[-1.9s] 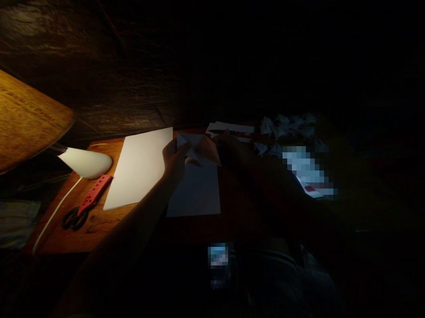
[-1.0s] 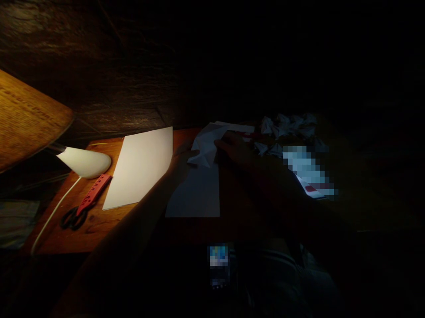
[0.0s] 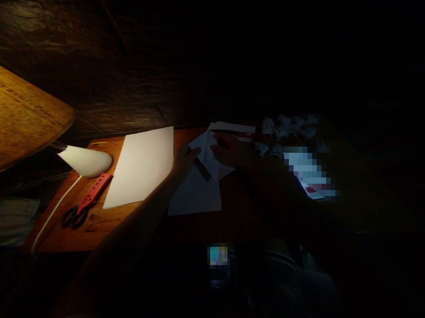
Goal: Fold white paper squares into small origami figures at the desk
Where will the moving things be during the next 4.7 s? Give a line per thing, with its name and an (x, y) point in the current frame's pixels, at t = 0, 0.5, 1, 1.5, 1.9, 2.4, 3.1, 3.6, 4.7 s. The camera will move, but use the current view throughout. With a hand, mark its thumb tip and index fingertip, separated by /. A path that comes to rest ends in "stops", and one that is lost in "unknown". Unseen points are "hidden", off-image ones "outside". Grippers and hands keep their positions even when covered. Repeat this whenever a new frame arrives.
partly folded white origami paper: (210, 157) (210, 158) (208, 160) (211, 162) (214, 161) (217, 166) (218, 171) (218, 171) (217, 174)
left hand: (203, 148)/(200, 150) (203, 146)/(197, 156) (200, 143)/(196, 152) (210, 153)/(203, 147) (208, 150)/(201, 156) (214, 159)/(207, 162) (216, 161)/(207, 166) (213, 160)/(207, 166) (216, 165)/(205, 169)
right hand: (211, 146)/(209, 142) (210, 148)/(212, 138) (203, 155)/(208, 151) (208, 145)/(211, 143) (209, 144)/(214, 148) (208, 146)/(215, 153) (208, 146)/(219, 153) (207, 146)/(222, 153) (210, 144)/(219, 152)

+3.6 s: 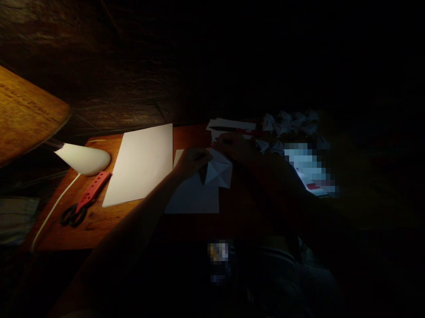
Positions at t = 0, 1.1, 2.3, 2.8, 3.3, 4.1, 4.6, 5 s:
partly folded white origami paper: (218, 169) (217, 172) (213, 174) (213, 158) (212, 158) (207, 152) (213, 157) (213, 164)
left hand: (213, 158)/(207, 163) (215, 162)/(205, 167) (213, 163)/(204, 167) (207, 150)/(198, 157) (206, 149)/(195, 157) (201, 143)/(193, 153) (210, 149)/(199, 158) (210, 147)/(202, 154)
right hand: (207, 143)/(221, 150) (210, 141)/(219, 149) (212, 142)/(219, 147) (203, 147)/(217, 154) (204, 144)/(221, 152) (205, 140)/(222, 150) (204, 152)/(216, 153) (204, 160)/(216, 159)

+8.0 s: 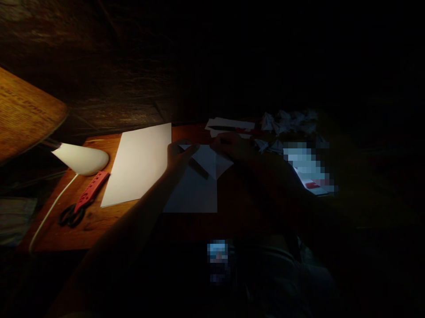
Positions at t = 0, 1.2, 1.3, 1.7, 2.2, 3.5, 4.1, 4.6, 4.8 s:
partly folded white origami paper: (208, 160) (213, 166) (214, 165) (214, 164) (214, 162) (217, 168) stops
left hand: (200, 145)/(191, 149) (208, 150)/(200, 154) (207, 149)/(199, 153) (202, 147)/(195, 151) (197, 143)/(191, 153) (206, 152)/(203, 156) (209, 150)/(202, 153) (204, 148)/(201, 152) (200, 148)/(197, 150)
right hand: (206, 146)/(215, 149) (203, 155)/(213, 155) (203, 153)/(215, 155) (203, 152)/(217, 152) (205, 151)/(219, 152) stops

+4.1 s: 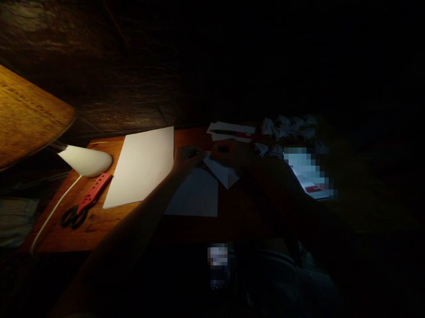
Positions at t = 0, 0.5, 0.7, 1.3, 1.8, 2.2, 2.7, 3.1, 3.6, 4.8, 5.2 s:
partly folded white origami paper: (220, 170) (220, 168) (219, 168) (211, 162) (205, 160) stops
left hand: (211, 153)/(204, 157) (206, 152)/(203, 155) (202, 151)/(199, 153) (194, 146)/(189, 150) (186, 144)/(182, 148) (186, 144)/(181, 147) (186, 143)/(182, 145) (186, 143)/(183, 146) (186, 138)/(183, 145) (195, 138)/(189, 146) (206, 149)/(202, 150)

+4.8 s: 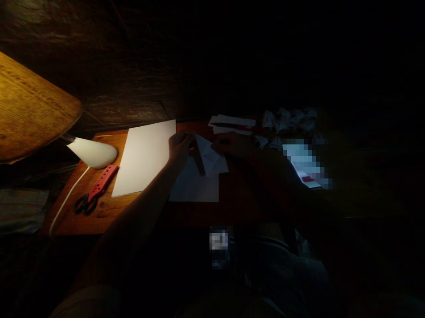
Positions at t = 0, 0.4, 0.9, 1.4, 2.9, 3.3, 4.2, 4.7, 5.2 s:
left hand: (197, 131)/(192, 138) (208, 141)/(204, 142) (211, 145)/(206, 146) (209, 142)/(204, 145) (211, 146)/(203, 147) (211, 145)/(202, 147) (210, 147)/(201, 150) (205, 141)/(197, 144) (199, 135)/(192, 141)

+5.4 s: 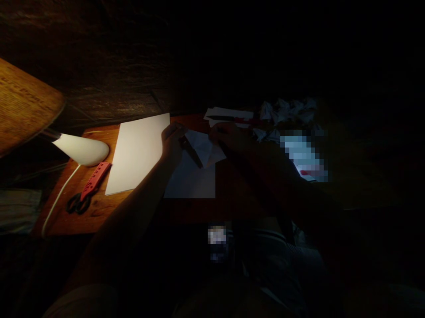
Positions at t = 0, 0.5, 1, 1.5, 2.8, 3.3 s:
left hand: (188, 127)/(180, 133) (183, 121)/(175, 134) (181, 116)/(179, 128) (185, 118)/(185, 128) (200, 132)/(193, 132) (205, 135)/(198, 134)

